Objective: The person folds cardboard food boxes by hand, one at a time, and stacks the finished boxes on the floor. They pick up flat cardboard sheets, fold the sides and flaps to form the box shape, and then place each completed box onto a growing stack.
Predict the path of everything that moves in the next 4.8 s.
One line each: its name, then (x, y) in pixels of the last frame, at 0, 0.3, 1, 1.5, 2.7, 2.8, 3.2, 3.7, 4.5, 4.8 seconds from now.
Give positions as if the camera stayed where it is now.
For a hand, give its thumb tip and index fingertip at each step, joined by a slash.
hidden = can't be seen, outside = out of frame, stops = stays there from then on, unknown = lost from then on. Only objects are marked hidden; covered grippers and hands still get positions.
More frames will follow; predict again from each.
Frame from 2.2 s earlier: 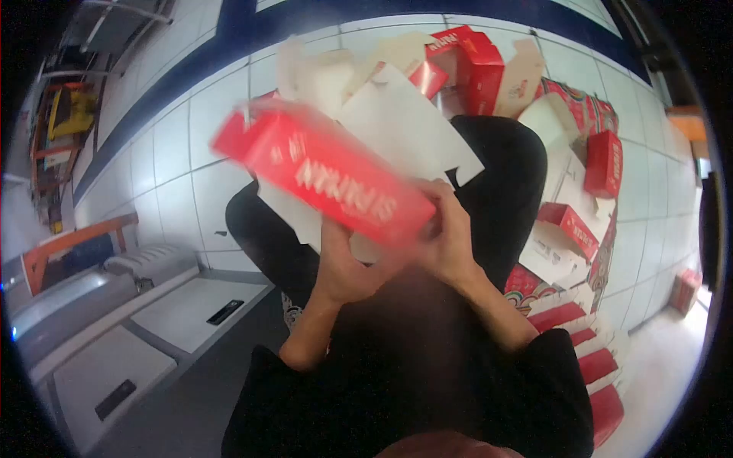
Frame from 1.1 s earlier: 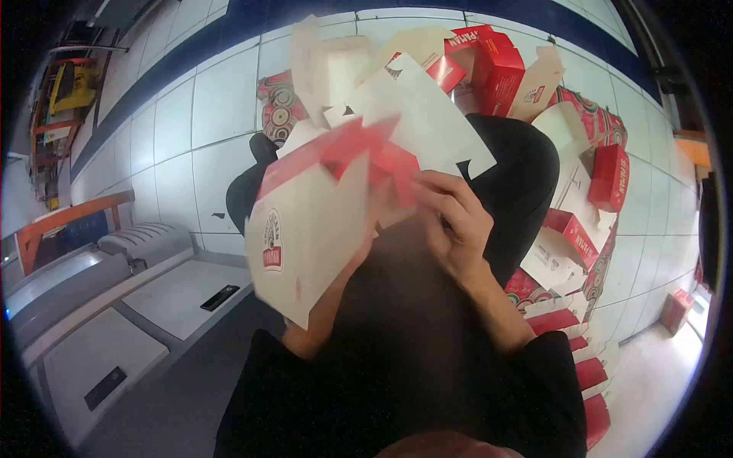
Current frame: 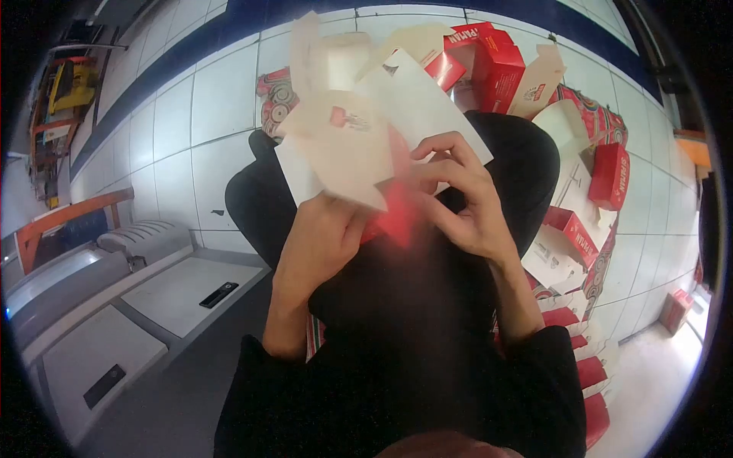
red and cream cardboard food box: (366, 177) (383, 174) (377, 170) (609, 174) (588, 213) stops
red and cream cardboard food box: (410, 114) (410, 114) (410, 114) (410, 114) (454, 137) (497, 149) (512, 158) (474, 169) (399, 145) (465, 160)
left hand: (360, 203)/(366, 191) (362, 182)/(367, 157) (367, 166)/(367, 136) (412, 178)/(399, 136) (408, 165)/(407, 157) (416, 186)/(420, 175) (400, 207)/(404, 202) (361, 204)/(361, 201) (372, 192)/(366, 189) (376, 205)/(375, 202)
right hand: (419, 192)/(409, 173) (410, 199)/(400, 170) (402, 206)/(404, 185) (627, 204)/(632, 189) (502, 162)/(508, 139) (488, 179)/(501, 138) (448, 198)/(506, 128) (487, 188)/(500, 153) (446, 180)/(451, 169) (425, 210)/(424, 199)

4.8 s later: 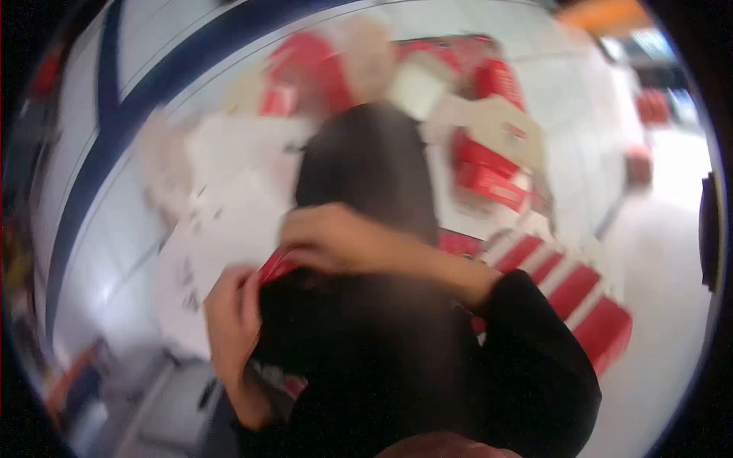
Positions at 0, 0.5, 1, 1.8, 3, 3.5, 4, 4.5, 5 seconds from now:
red and cream cardboard food box: (235, 235) (207, 233) (225, 296) (205, 272) (199, 276) (219, 255) (220, 253) (214, 263) (252, 229)
left hand: (252, 274)/(252, 270) (229, 270)/(205, 258) (275, 263)/(229, 259) (261, 257)/(231, 236) (198, 263)/(161, 254) (223, 249)/(184, 241) (227, 249)/(189, 241) (249, 260)/(218, 240) (234, 265)/(231, 239)
right hand: (295, 255)/(289, 246) (277, 272)/(265, 226) (278, 254)/(275, 237) (276, 262)/(265, 227) (275, 272)/(262, 252) (283, 258)/(273, 253) (284, 259)/(276, 251) (277, 263)/(263, 251) (286, 231)/(277, 216)

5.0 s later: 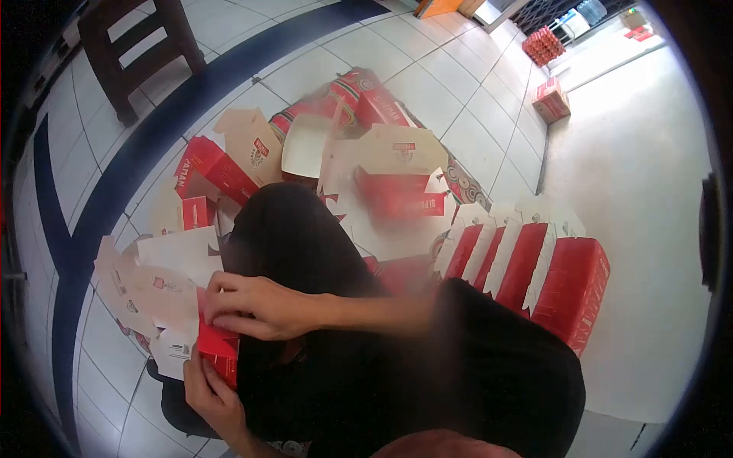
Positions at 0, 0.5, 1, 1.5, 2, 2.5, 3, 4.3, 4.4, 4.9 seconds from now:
red and cream cardboard food box: (200, 326) (205, 339) (205, 326) (213, 338) (314, 95) (280, 146) stops
red and cream cardboard food box: (183, 258) (183, 258) (183, 258) (183, 258) (183, 258) (183, 258) (211, 311) (197, 327) stops
left hand: (202, 360)/(193, 340) (195, 361)/(180, 342) (217, 355)/(207, 346) (223, 362)/(205, 353) (223, 309)/(189, 292) (216, 302)/(200, 291) (198, 344)/(200, 342) (197, 365)/(197, 356) (201, 364)/(200, 352) (213, 362)/(211, 351)
right hand: (224, 320)/(213, 311) (228, 342)/(212, 323) (231, 330)/(216, 323) (239, 353)/(207, 338) (293, 202)/(318, 133) (248, 264)/(234, 242) (228, 273)/(212, 248) (238, 335)/(223, 332) (237, 334)/(224, 331) (234, 338)/(225, 337)

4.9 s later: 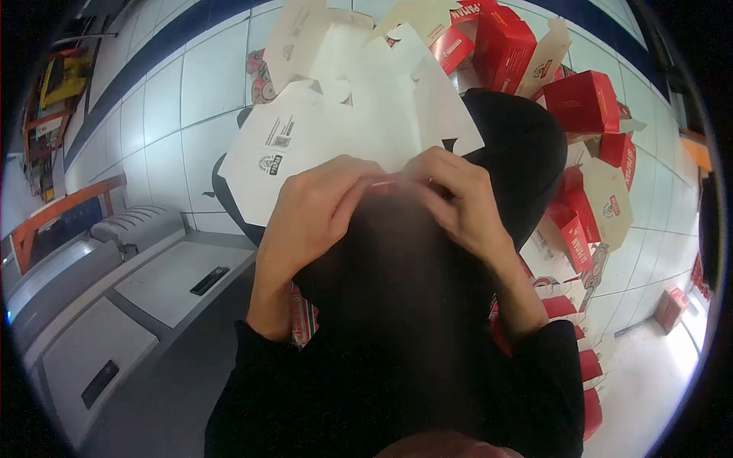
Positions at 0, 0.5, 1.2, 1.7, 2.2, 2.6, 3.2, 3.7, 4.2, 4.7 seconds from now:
red and cream cardboard food box: (355, 126) (275, 129) (306, 157) (312, 165) (390, 128) (331, 154) (339, 187) (372, 149) (360, 149) (365, 108)
left hand: (365, 181)/(378, 170) (359, 175)/(310, 127) (376, 161)/(353, 137) (405, 178)/(386, 145) (391, 182)/(395, 155) (375, 162)/(326, 113) (375, 154)/(336, 106) (372, 172)/(375, 141) (340, 152)/(336, 147) (346, 149)/(342, 148)
right hand: (415, 184)/(408, 174) (375, 189)/(398, 138) (410, 189)/(402, 165) (411, 178)/(420, 138) (420, 197)/(465, 118) (415, 171)/(429, 140) (419, 174)/(414, 144) (431, 161)/(424, 151) (409, 169)/(395, 119) (397, 153)/(398, 115)

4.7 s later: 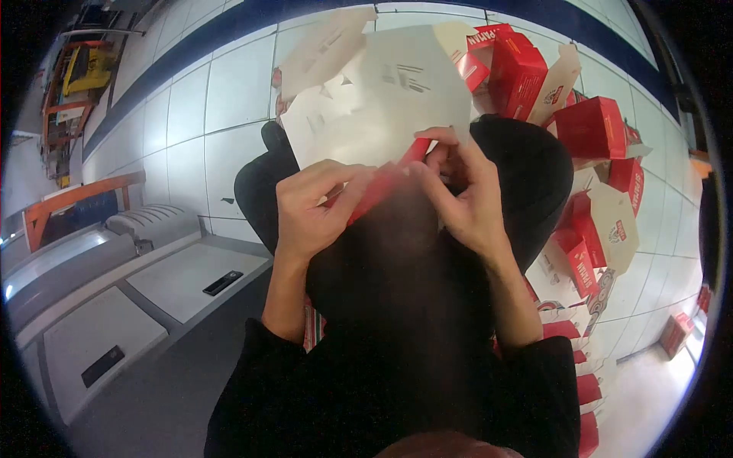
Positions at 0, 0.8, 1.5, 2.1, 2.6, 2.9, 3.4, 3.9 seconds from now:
red and cream cardboard food box: (384, 132) (373, 146) (611, 131) (565, 134) stops
red and cream cardboard food box: (404, 102) (404, 102) (404, 102) (404, 102) (404, 102) (363, 101) (371, 100) (377, 155)
left hand: (365, 169)/(361, 168) (359, 163)/(302, 88) (422, 156)/(413, 104) (419, 154)/(417, 111) (412, 150)/(415, 115) (405, 147)/(414, 116) (409, 144)/(406, 116) (380, 168)/(391, 152)
right hand: (411, 176)/(413, 141) (380, 208)/(378, 173) (543, 183)/(584, 162) (477, 119)/(484, 95) (467, 111)/(467, 102) (454, 104)/(453, 95) (443, 101)/(444, 89) (452, 173)/(451, 162)

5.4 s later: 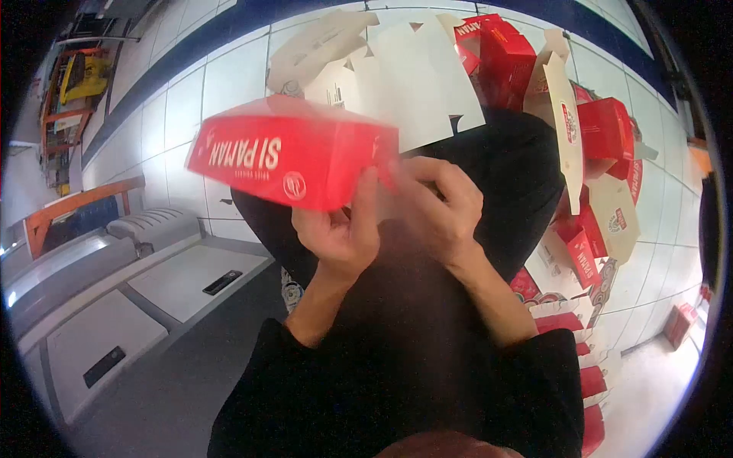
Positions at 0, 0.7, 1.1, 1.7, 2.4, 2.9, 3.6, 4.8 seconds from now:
red and cream cardboard food box: (304, 155) (338, 138) (344, 150) (371, 161) (321, 155) (334, 148) (326, 152) (382, 137)
left hand: (371, 170)/(351, 150) (393, 161)/(381, 134) (408, 182)/(398, 145) (414, 196)/(403, 165) (371, 149)/(358, 129) (407, 160)/(379, 137) (401, 160)/(391, 138) (353, 163)/(358, 136)
right hand: (404, 182)/(400, 162) (424, 183)/(409, 155) (425, 176)/(428, 133) (434, 168)/(447, 131) (415, 174)/(413, 150) (426, 172)/(429, 151) (420, 177)/(422, 156) (414, 161)/(411, 144)

